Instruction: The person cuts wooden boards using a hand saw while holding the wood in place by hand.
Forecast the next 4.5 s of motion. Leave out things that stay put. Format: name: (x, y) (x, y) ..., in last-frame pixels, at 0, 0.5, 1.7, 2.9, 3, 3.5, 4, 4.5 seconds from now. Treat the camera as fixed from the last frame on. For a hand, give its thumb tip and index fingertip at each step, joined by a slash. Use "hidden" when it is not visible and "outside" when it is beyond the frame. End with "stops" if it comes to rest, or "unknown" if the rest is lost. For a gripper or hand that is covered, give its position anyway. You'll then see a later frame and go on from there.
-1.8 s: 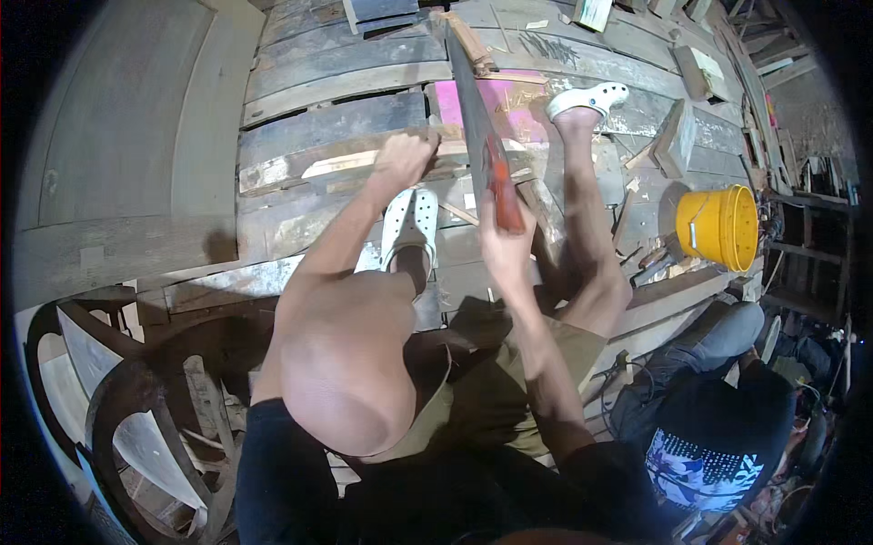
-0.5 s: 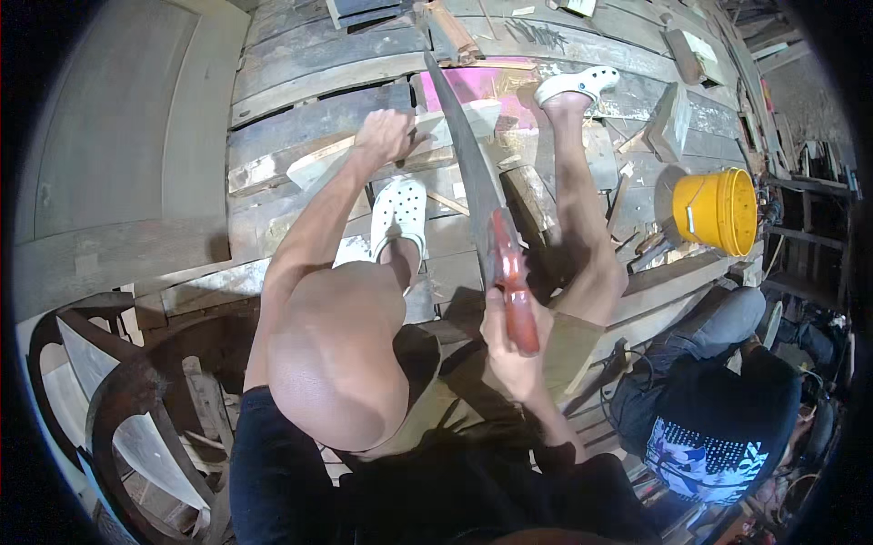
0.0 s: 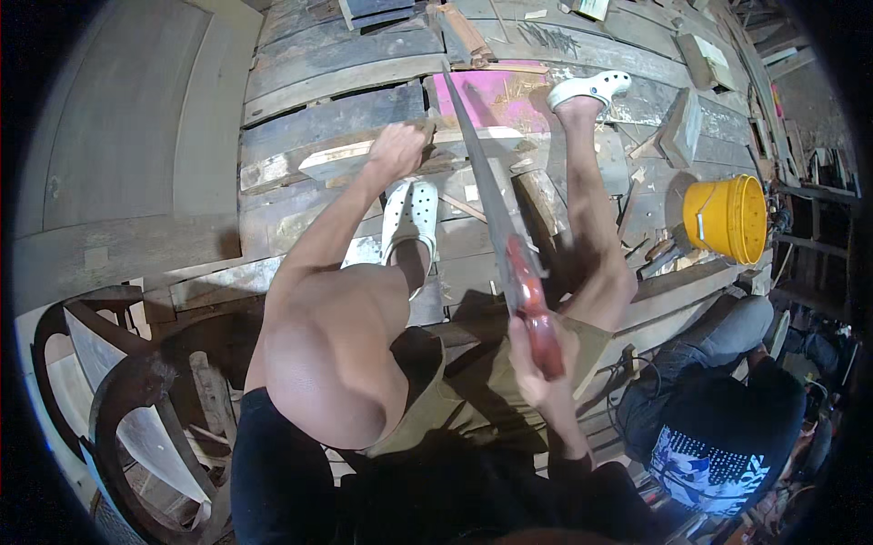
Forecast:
hand saw with red handle: (499, 225) (491, 216) (496, 231) (495, 216) (490, 168) (500, 199) (495, 219) (491, 224)
right hand: (519, 321)/(520, 317) (499, 308)/(500, 314) (498, 340)/(497, 337) (501, 319)/(499, 312) (493, 260)/(491, 270) (498, 297)/(501, 299) (492, 316)/(494, 312) (490, 327)/(489, 325)

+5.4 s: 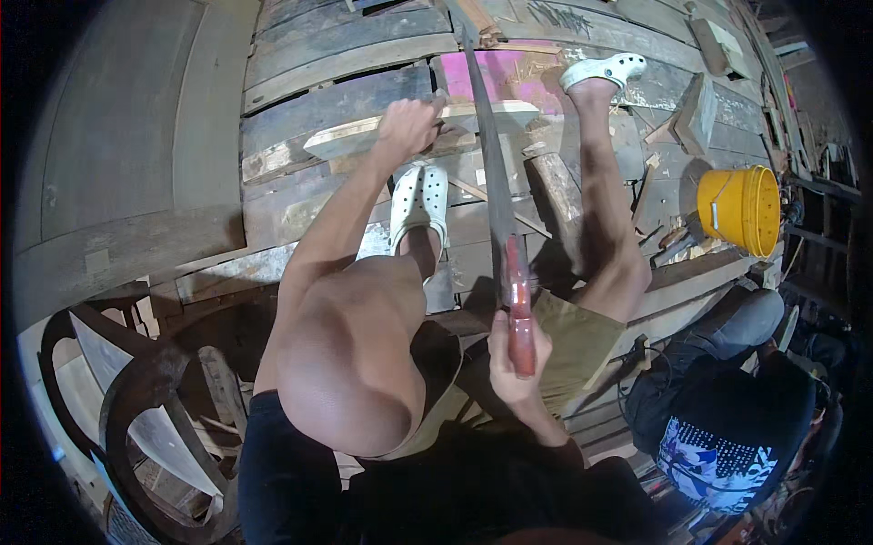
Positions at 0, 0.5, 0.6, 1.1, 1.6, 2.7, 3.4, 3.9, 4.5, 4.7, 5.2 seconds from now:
hand saw with red handle: (501, 211) (513, 170) (526, 148) (492, 132) (512, 168) (543, 179) (520, 174) (509, 152) (533, 175) (539, 197) (546, 235)
left hand: (437, 127)/(435, 110) (435, 124)/(431, 110) (455, 126)/(450, 103) (433, 127)/(428, 113) (458, 136)/(447, 116) (454, 126)/(446, 111) (450, 139)/(451, 109) (454, 125)/(451, 102) (450, 116)/(427, 103) (461, 128)/(443, 106) (447, 146)/(432, 129)
right hand: (496, 319)/(500, 314) (529, 265)/(526, 277) (544, 234)/(539, 238) (504, 218)/(499, 225) (520, 270)/(522, 273) (578, 267)/(579, 252) (538, 267)/(532, 274) (519, 259)/(522, 260) (563, 276)/(559, 276) (555, 309)/(552, 309) (568, 356)/(565, 358)

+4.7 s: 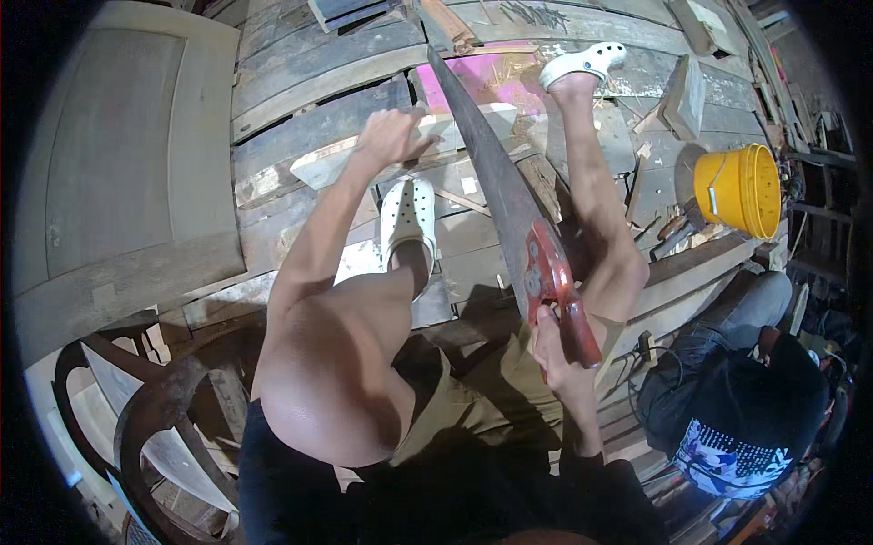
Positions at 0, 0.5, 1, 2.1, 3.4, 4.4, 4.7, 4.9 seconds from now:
hand saw with red handle: (510, 202) (526, 239) (516, 263) (541, 239) (505, 226) (479, 235) (509, 201) (519, 203)
pale wooden board: (404, 142) (407, 151) (413, 163) (402, 142) (395, 136) (378, 142) (392, 134) (397, 134)
left hand: (436, 138)/(417, 118) (425, 157)/(409, 142) (421, 181)/(425, 148) (420, 151)/(411, 129) (415, 145)/(392, 126) (401, 147)/(381, 129) (403, 137)/(385, 124) (415, 140)/(385, 126)
right hand: (536, 315)/(534, 314) (558, 360)/(555, 362) (543, 387)/(545, 381) (560, 369)/(560, 368) (529, 350)/(531, 346) (495, 356)/(496, 355) (535, 315)/(535, 316) (559, 312)/(558, 305)

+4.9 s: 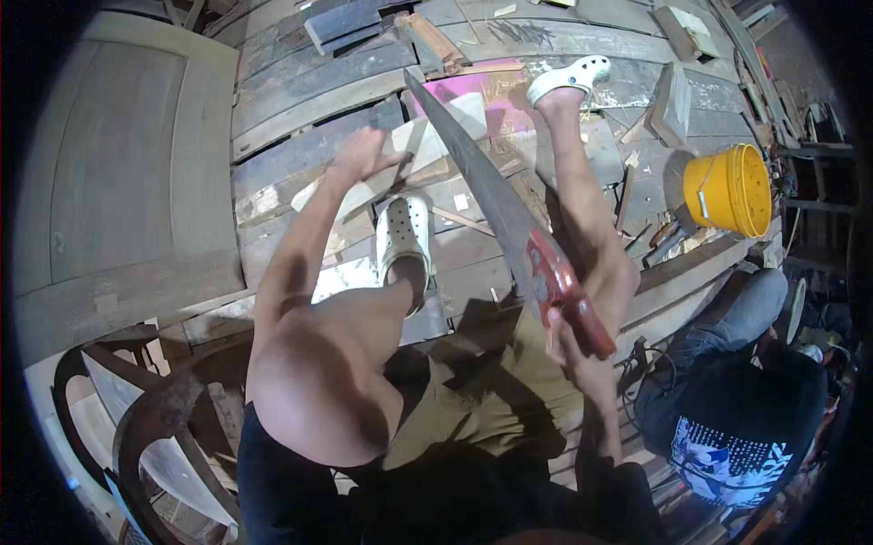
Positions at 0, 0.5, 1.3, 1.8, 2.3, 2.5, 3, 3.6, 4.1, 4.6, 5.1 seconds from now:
hand saw with red handle: (507, 215) (499, 257) (510, 249) (514, 259) (515, 262) (509, 256) (504, 262) (499, 253) (500, 247) (515, 246) (509, 255)
pale wooden board: (391, 153) (396, 162) (404, 162) (411, 171) (411, 171) (411, 171) (411, 171) (411, 171) (411, 171) (393, 171) (382, 174)
left hand: (409, 159)/(380, 145) (419, 169)/(406, 149) (437, 152)/(410, 153) (532, 76)/(531, 46) (506, 115)/(511, 102) (495, 107)/(497, 98) (506, 112)/(504, 101) (485, 101)/(488, 90) (415, 100)/(414, 90) (420, 164)/(410, 158) (418, 166)/(413, 163)
right hand: (549, 319)/(549, 313) (523, 387)/(530, 399) (545, 376)/(545, 376) (541, 384)/(544, 387) (550, 385)/(554, 387) (545, 383)/(552, 390) (527, 384)/(531, 387) (519, 373)/(522, 363) (524, 366)/(526, 366) (568, 384)/(562, 365) (561, 376)/(548, 375)

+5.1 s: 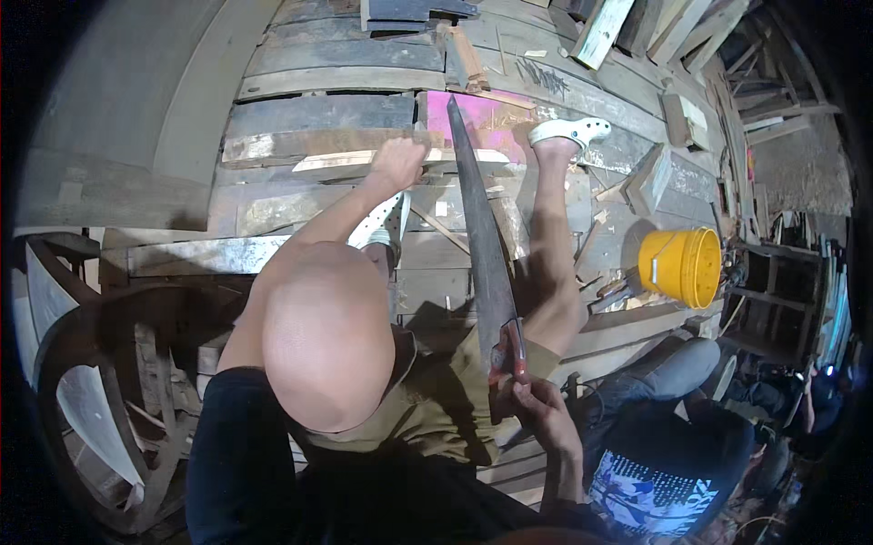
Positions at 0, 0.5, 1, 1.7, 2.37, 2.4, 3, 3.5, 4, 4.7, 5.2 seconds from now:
hand saw with red handle: (488, 266) (494, 267) (482, 191) (483, 213) (477, 262) (478, 255) (480, 243) (491, 215) (493, 246) (523, 271) (533, 270)
pale wooden board: (401, 157) (394, 157) (414, 156) (420, 158) (407, 156) (409, 156) (413, 151) (418, 149) (420, 147) (420, 160) (425, 166)
left hand: (416, 165)/(412, 161) (416, 163)/(416, 156) (417, 165)/(423, 150) (417, 164)/(422, 151) (413, 165)/(412, 140) (411, 165)/(411, 140) (410, 159)/(416, 140) (420, 152)/(422, 137) (418, 151)/(426, 128) (414, 166)/(420, 144) (407, 178)/(429, 157)
right hand: (515, 384)/(498, 384) (491, 408)/(512, 378) (484, 279)/(478, 295) (470, 292)/(468, 309) (471, 359)/(471, 360) (472, 363)/(471, 363) (473, 348)/(474, 350) (487, 307)/(487, 317) (491, 349)/(491, 351) (544, 376)/(545, 378) (542, 383)/(538, 394)

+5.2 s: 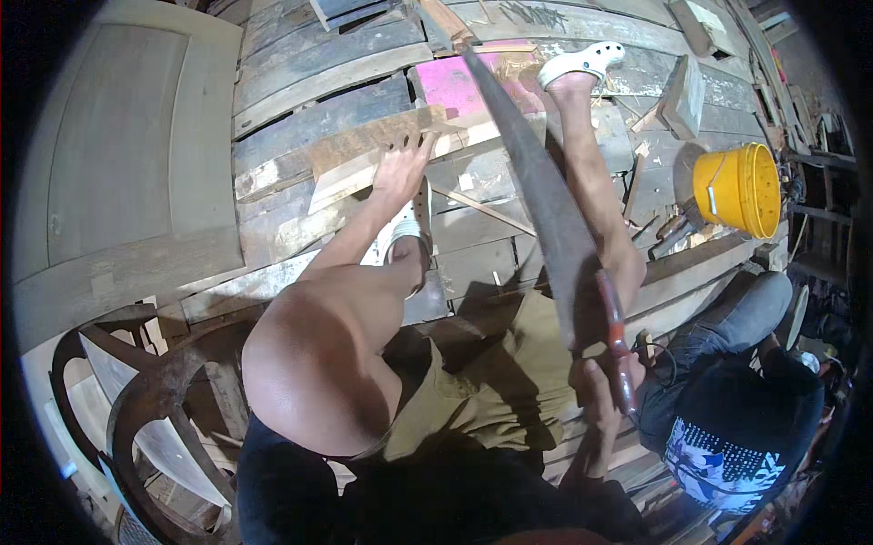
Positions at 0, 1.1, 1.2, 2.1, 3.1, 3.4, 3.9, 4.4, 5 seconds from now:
hand saw with red handle: (562, 232) (518, 229) (514, 218) (499, 203) (494, 209) (494, 190) (492, 174) (490, 175) (480, 219)
pale wooden board: (408, 153) (402, 151) (397, 140) (394, 129) (402, 124) (388, 122) (394, 132) (408, 148) (406, 167)
left hand: (413, 163)/(429, 134) (414, 159)/(411, 125) (412, 148)/(410, 118) (414, 131)/(401, 113) (398, 234)/(394, 212) (406, 132)/(389, 106) (425, 155)/(403, 102) (430, 171)/(416, 114) (437, 192)/(419, 130)
right hand: (590, 360)/(588, 371) (545, 349)/(546, 348) (537, 344)/(539, 341) (517, 324)/(521, 324) (515, 314)/(516, 313) (519, 288)/(526, 293) (524, 270)/(529, 287) (528, 259)/(528, 259) (488, 323)/(497, 326)

